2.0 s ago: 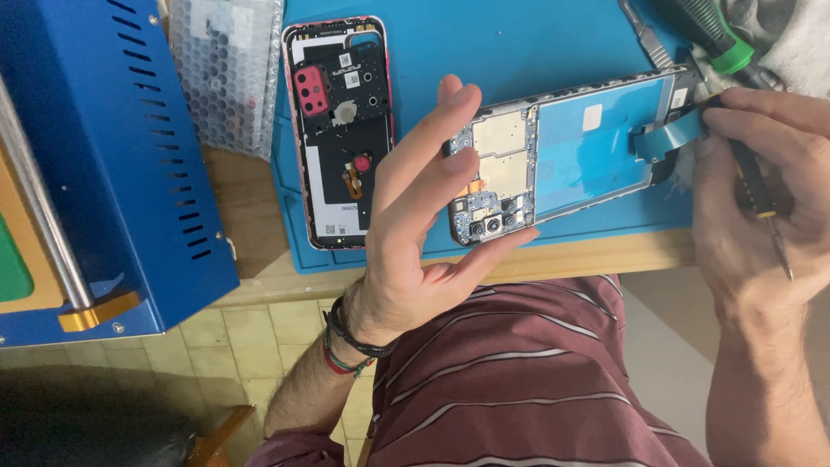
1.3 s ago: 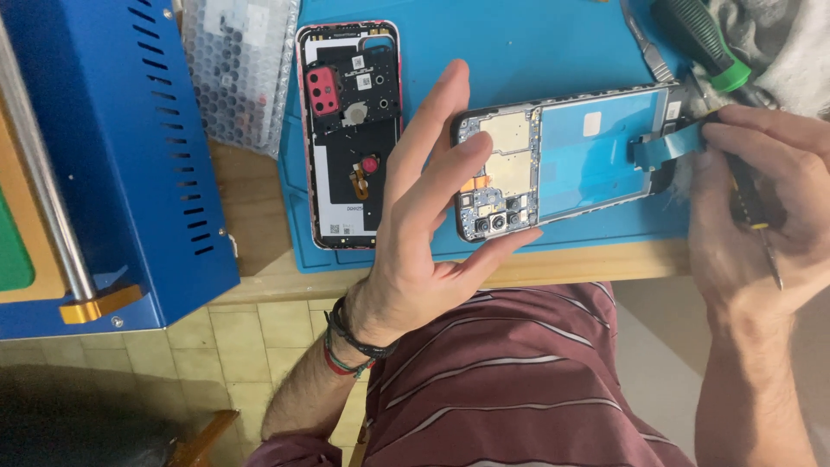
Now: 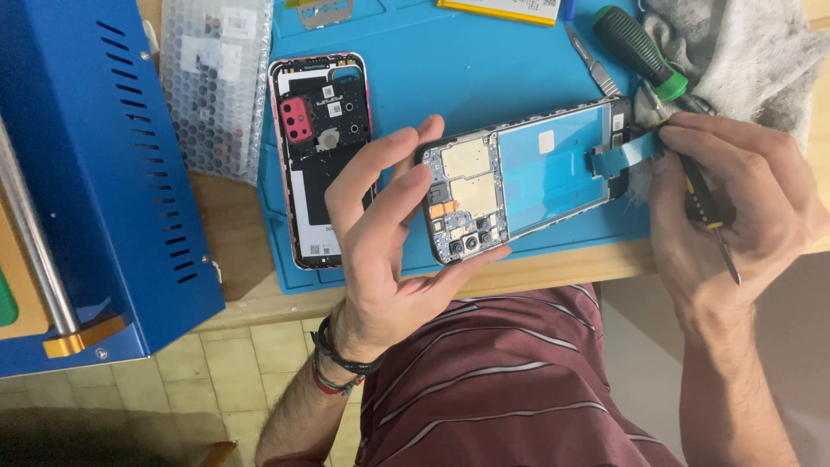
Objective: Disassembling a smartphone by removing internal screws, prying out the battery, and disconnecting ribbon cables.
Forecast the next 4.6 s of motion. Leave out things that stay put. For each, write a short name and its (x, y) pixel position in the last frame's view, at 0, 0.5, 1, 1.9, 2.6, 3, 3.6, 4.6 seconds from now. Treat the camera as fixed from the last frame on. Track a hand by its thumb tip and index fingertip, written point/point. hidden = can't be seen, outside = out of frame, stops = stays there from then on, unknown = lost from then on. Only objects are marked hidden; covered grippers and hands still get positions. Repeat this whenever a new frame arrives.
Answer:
opened smartphone chassis with ribbon cable: (529, 179) (485, 200) (432, 252) (395, 133) (442, 161) (477, 162) (486, 169) (455, 174)
black and yellow pry tool: (700, 197) (709, 199) (705, 200) (695, 197) (728, 151) (709, 88) (675, 103) (711, 150)
translucent blue plastic film: (552, 170) (515, 180) (462, 224) (424, 159) (453, 198) (477, 204) (487, 212) (458, 215)
left hand: (504, 246)/(422, 176) (481, 267)/(371, 236) (459, 354)/(290, 292) (319, 66)/(482, 58) (360, 131)/(479, 95) (410, 152)/(393, 84) (434, 177)/(453, 120) (373, 150)/(541, 100)
right hand: (676, 145)/(671, 133) (682, 141)/(684, 136) (675, 144)/(681, 136) (666, 148)/(678, 142) (727, 146)/(751, 120) (758, 92)/(733, 63) (695, 97)/(686, 83) (650, 123)/(646, 100)

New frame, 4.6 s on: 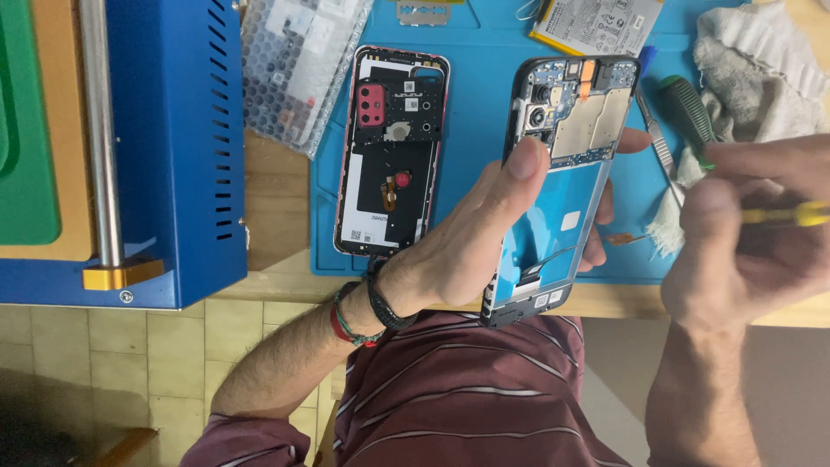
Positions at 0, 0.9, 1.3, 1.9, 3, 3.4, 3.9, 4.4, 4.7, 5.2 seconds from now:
opened smartphone chassis with ribbon cable: (563, 188) (567, 190) (564, 193) (569, 191) (555, 181) (533, 167) (532, 167) (529, 171) stops
black and yellow pry tool: (772, 215) (662, 243) (656, 254) (619, 267) (681, 319) (733, 365) (740, 374) stops
translucent blue plastic film: (555, 227) (560, 232) (556, 237) (561, 241) (561, 264) (577, 316) (579, 324) stops
left hand: (527, 147)/(639, 140) (555, 177)/(636, 145) (559, 176)/(629, 139) (572, 187)/(627, 144) (529, 148)/(614, 119) (467, 116)/(606, 103) (464, 127)/(604, 107) (453, 135)/(608, 105) (461, 142)/(605, 129) (464, 151)/(614, 107)
right hand: (725, 181)/(714, 162) (616, 157)/(623, 172) (605, 177)/(619, 196) (608, 198)/(607, 212) (628, 269)/(609, 279) (661, 325)/(647, 328) (679, 340)/(660, 337) (677, 339)/(659, 342) (680, 344)/(659, 346) (679, 346)/(656, 345)

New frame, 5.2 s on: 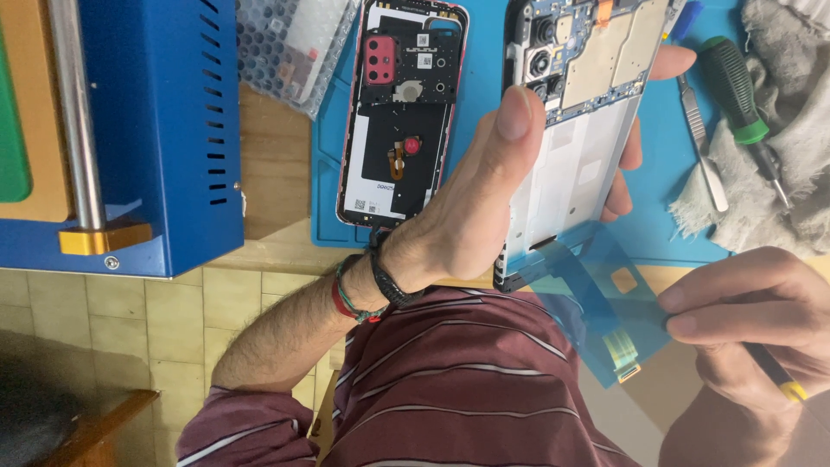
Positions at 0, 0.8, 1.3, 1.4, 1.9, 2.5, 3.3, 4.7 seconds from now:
opened smartphone chassis with ribbon cable: (578, 136) (578, 135) (577, 136) (576, 136) (575, 134) (574, 133) (586, 138) (546, 122)
black and yellow pry tool: (770, 366) (772, 366) (772, 364) (772, 364) (798, 319) (784, 260) (696, 205) (661, 282)
translucent blue plastic film: (603, 305) (604, 303) (605, 301) (605, 301) (625, 263) (622, 217) (571, 185) (547, 154)
left hand: (515, 98)/(671, 62) (504, 101)/(670, 62) (499, 100)/(671, 66) (498, 100)/(673, 67) (509, 72)/(657, 74) (514, 62)/(657, 75) (523, 79)/(551, 57) (470, 98)/(461, 28)
right hand: (708, 331)/(680, 328) (708, 328)/(683, 327) (707, 324)/(684, 326) (704, 324)/(683, 326) (721, 273)/(707, 286) (708, 202)/(704, 210) (636, 131)/(647, 124) (605, 238)/(614, 186)

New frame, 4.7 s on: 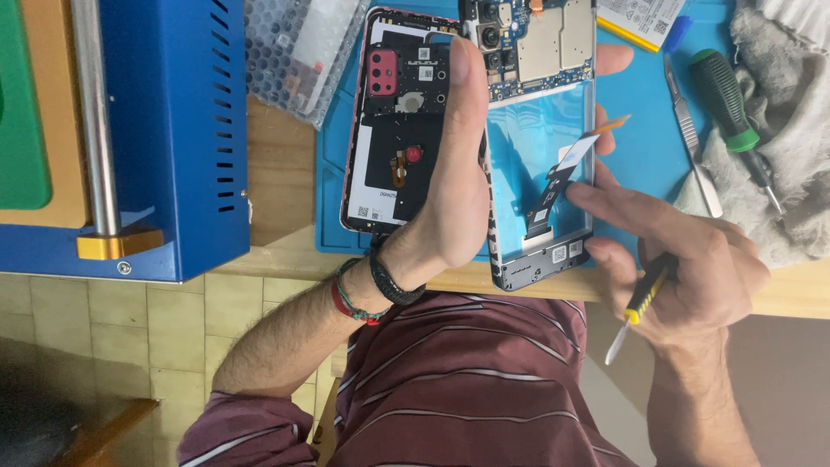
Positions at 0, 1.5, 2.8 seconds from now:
black and yellow pry tool: (648, 285) (669, 289) (751, 111)
left hand: (463, 110)/(455, 43) (482, 83)/(613, 54) (451, 75)/(611, 47)
right hand: (594, 242)/(603, 193) (610, 273)/(601, 246) (738, 117)/(755, 78)

